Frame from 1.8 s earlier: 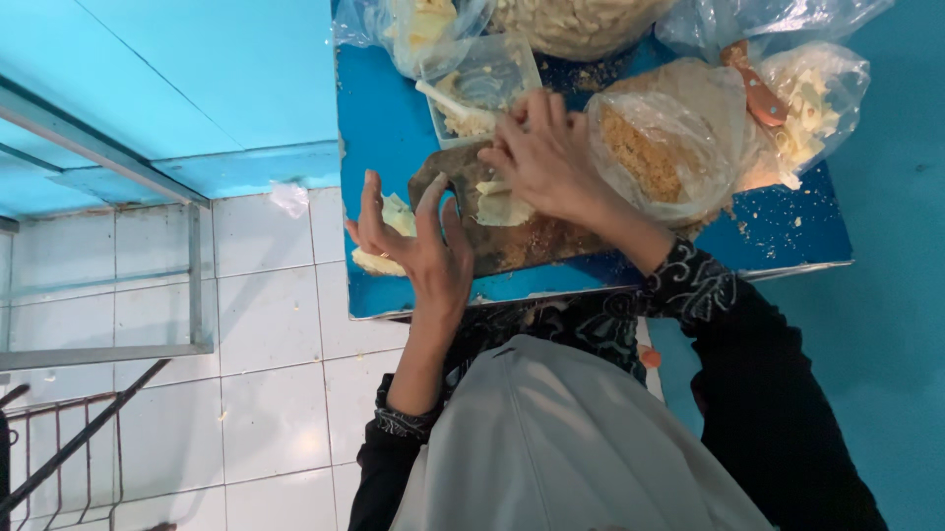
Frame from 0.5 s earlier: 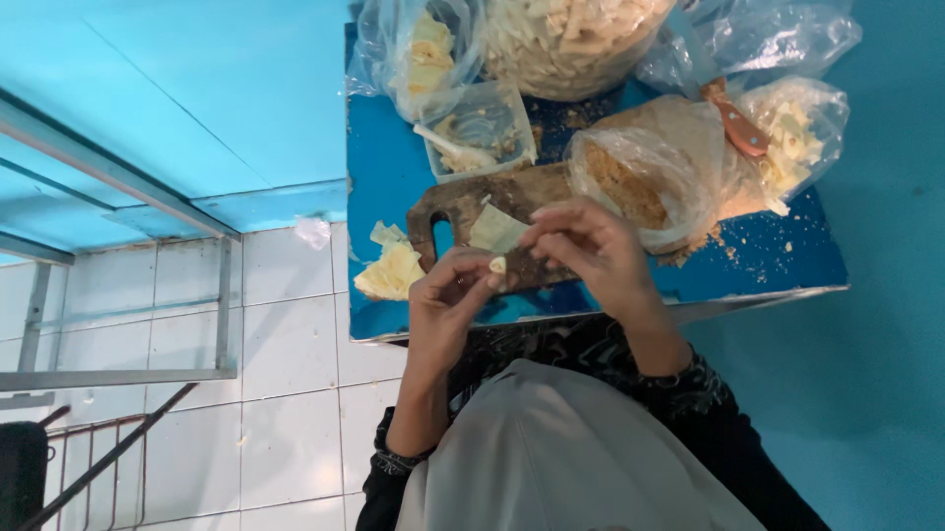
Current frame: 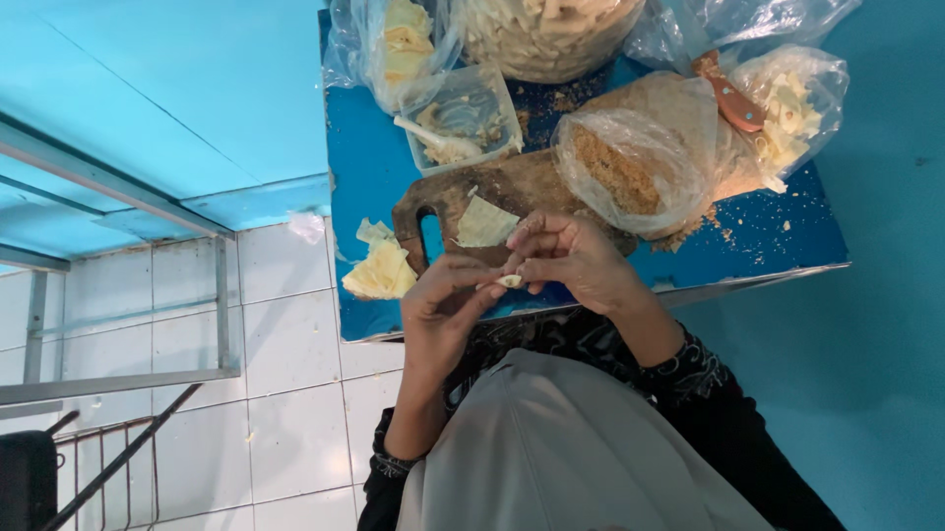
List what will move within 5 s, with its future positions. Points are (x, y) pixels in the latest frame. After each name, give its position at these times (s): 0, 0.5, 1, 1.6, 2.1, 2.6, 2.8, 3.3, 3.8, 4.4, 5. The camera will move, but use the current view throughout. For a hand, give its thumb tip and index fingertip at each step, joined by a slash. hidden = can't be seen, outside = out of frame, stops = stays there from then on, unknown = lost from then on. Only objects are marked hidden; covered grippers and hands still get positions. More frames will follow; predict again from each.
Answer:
left hand: (499, 290)/(496, 274) (506, 289)/(503, 274) (501, 280)/(492, 267) (502, 284)/(493, 274) (501, 286)/(480, 242) (448, 247)/(434, 239) (453, 246)/(442, 237) (462, 236)/(457, 237) (460, 239)/(460, 229) (471, 228)/(467, 220) (470, 232)/(467, 211)
right hand: (523, 268)/(516, 244) (525, 276)/(525, 242) (529, 265)/(533, 225) (515, 273)/(524, 234) (516, 271)/(508, 233) (687, 71)/(705, 39) (639, 186)/(625, 158) (615, 195)/(623, 167) (494, 224)/(492, 190) (500, 220)/(503, 190) (495, 244)/(500, 222)

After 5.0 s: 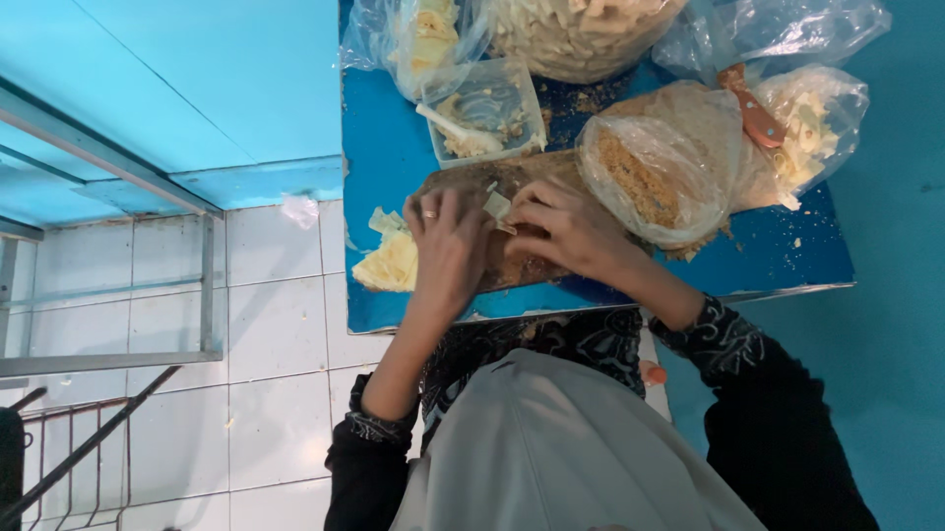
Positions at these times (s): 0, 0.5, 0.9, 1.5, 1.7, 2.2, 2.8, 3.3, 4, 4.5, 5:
stack of yellow pastry wrappers: (388, 261) (388, 261) (388, 261) (388, 261) (388, 261) (398, 263) (406, 257) (386, 254) (394, 265) (365, 273) (402, 261)
pale yellow pastry wrapper: hidden hidden hidden hidden hidden hidden hidden hidden (421, 249) (495, 237) (549, 170)
left hand: (488, 230)/(486, 208) (487, 223)/(483, 206) (489, 218)/(484, 203) (468, 218)/(474, 198) (429, 222)/(417, 205) (410, 243)/(402, 232) (388, 267)/(379, 255) (358, 249)/(361, 246) (380, 248)/(374, 243) (456, 245)/(442, 208) (385, 251)/(388, 240)
right hand: (513, 244)/(519, 222) (506, 221)/(516, 207) (508, 215)/(513, 204) (502, 198)/(507, 188) (491, 181)/(499, 164) (502, 201)/(513, 190) unknown

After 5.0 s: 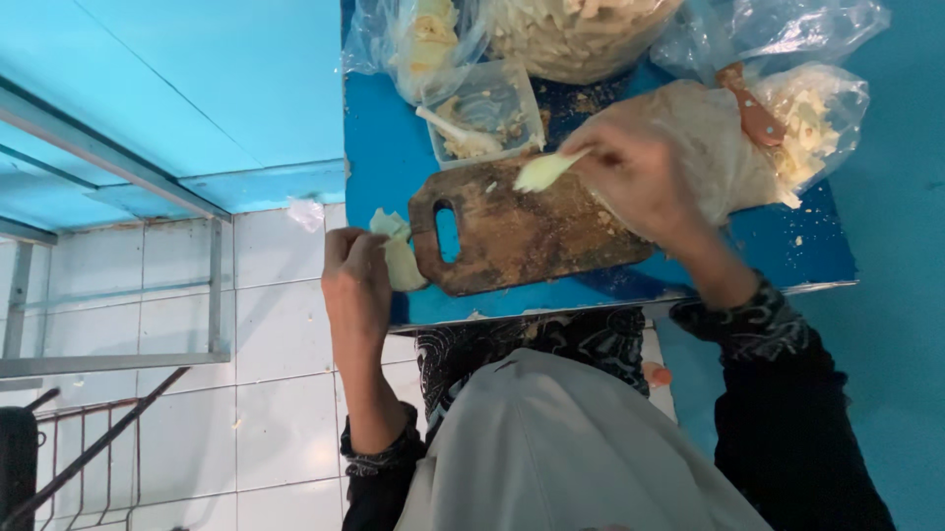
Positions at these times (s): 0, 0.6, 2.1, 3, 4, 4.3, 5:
pale yellow pastry wrapper: (543, 171) (500, 226) (510, 201) stops
pale yellow pastry wrapper: hidden hidden (471, 247) (500, 222) (508, 213) stops
pale yellow pastry wrapper: hidden hidden hidden (422, 269) (506, 262) (514, 234) (509, 233)
left hand: (384, 251)/(387, 241) (392, 241)/(382, 234) (456, 255)/(464, 259) (406, 269)/(401, 259) (490, 259)/(459, 247) (499, 236)/(486, 222) (506, 249)/(497, 243)
right hand: (572, 171)/(570, 161) (517, 251)/(519, 239) (506, 261)/(508, 229) (522, 235)/(517, 226) (529, 248)/(535, 235) (527, 229)/(533, 212) (568, 181)/(544, 162)

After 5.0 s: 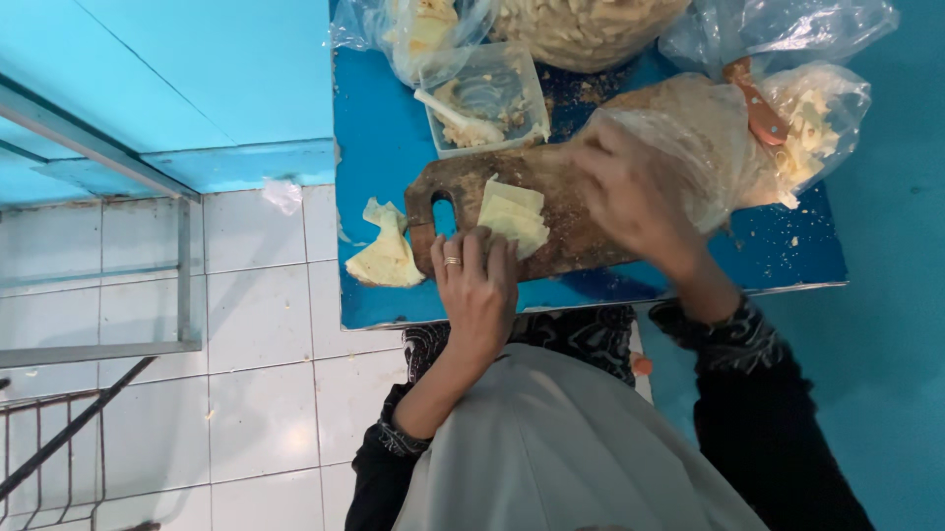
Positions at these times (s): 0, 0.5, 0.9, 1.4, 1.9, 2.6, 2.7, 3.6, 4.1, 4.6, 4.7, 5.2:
left hand: (509, 245)/(500, 238) (512, 248)/(503, 238) (512, 251)/(501, 234) (516, 251)/(505, 244) (512, 250)/(502, 253) (493, 272)/(483, 263) (494, 268)/(487, 262) (491, 276)/(498, 248) (491, 281)/(501, 242) (501, 251)/(501, 232) (499, 252)/(498, 243) (508, 251)/(505, 244)
right hand: (577, 176)/(552, 154) (506, 83)/(449, 86) (539, 95)/(505, 102) (542, 192)/(488, 186) (668, 198)/(642, 165) (661, 194)/(646, 154) (659, 193)/(651, 158) (581, 241)/(556, 221) (557, 246)/(546, 231) (541, 247)/(531, 237) (538, 251)/(527, 238) (537, 275)/(522, 248)

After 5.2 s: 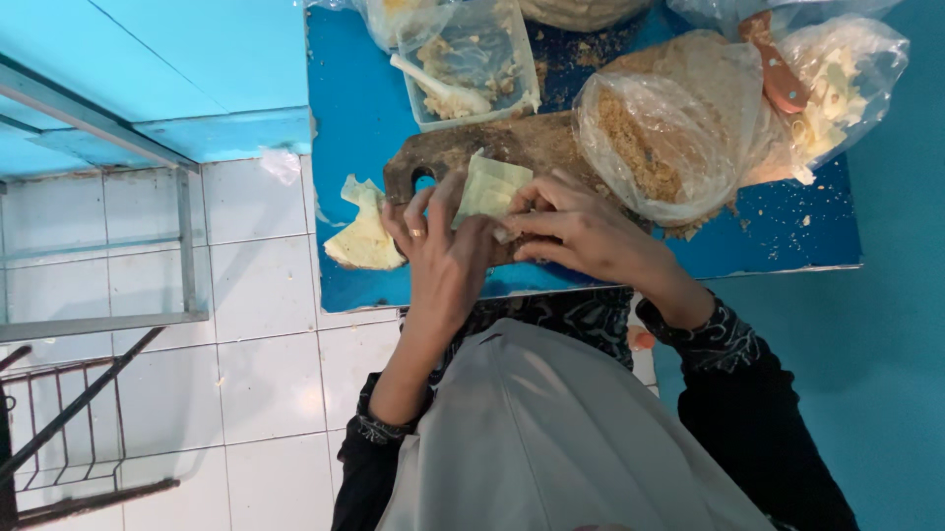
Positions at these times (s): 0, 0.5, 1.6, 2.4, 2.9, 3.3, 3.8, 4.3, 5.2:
pale yellow pastry wrapper: (489, 202) (491, 200) (487, 193) (489, 188) (470, 186) (480, 178) (567, 123) hidden hidden
left hand: (489, 232)/(486, 224) (487, 233)/(477, 223) (488, 222)/(478, 213) (483, 217)/(477, 205) (458, 206)/(445, 176) (472, 220)/(455, 188) (476, 225)/(452, 194) (464, 233)/(434, 220) (473, 227)/(461, 221)
right hand: (519, 258)/(504, 229) (516, 241)/(506, 222) (504, 215)/(510, 204) (503, 213)/(510, 198) (473, 165)/(496, 153) (500, 197)/(503, 180) (599, 125)/(593, 99) (774, 57)/(766, 51) (577, 192)/(594, 160)

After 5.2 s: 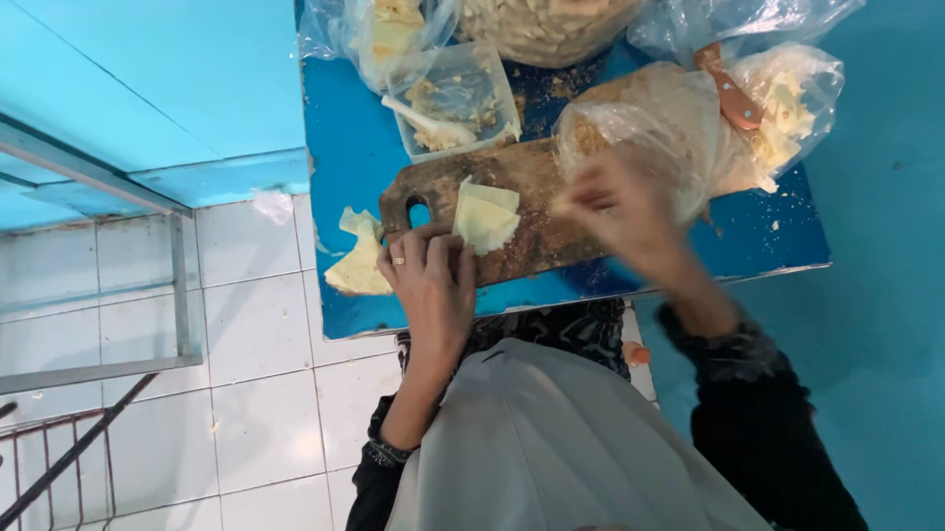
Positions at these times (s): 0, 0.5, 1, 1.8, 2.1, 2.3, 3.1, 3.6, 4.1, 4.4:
pale yellow pastry wrapper: (486, 217) (484, 214) (483, 210) (480, 207) (474, 207) (475, 202) (477, 198) (466, 198) (468, 193) (473, 188)
left hand: (469, 248)/(457, 243) (461, 251)/(459, 239) (469, 238)/(464, 232) (471, 240)/(460, 232) (464, 227)/(457, 220) (468, 236)/(463, 226) (466, 229)/(461, 217) (463, 237)/(448, 181) stops
right hand: (563, 210)/(576, 180) (517, 225)/(516, 206) (517, 225)/(518, 209) (488, 232)/(485, 219) (484, 222)/(487, 212) (488, 229)/(491, 218) (484, 221)/(491, 210) (474, 190)/(481, 177) (481, 195)/(488, 182) (489, 186)/(491, 172)

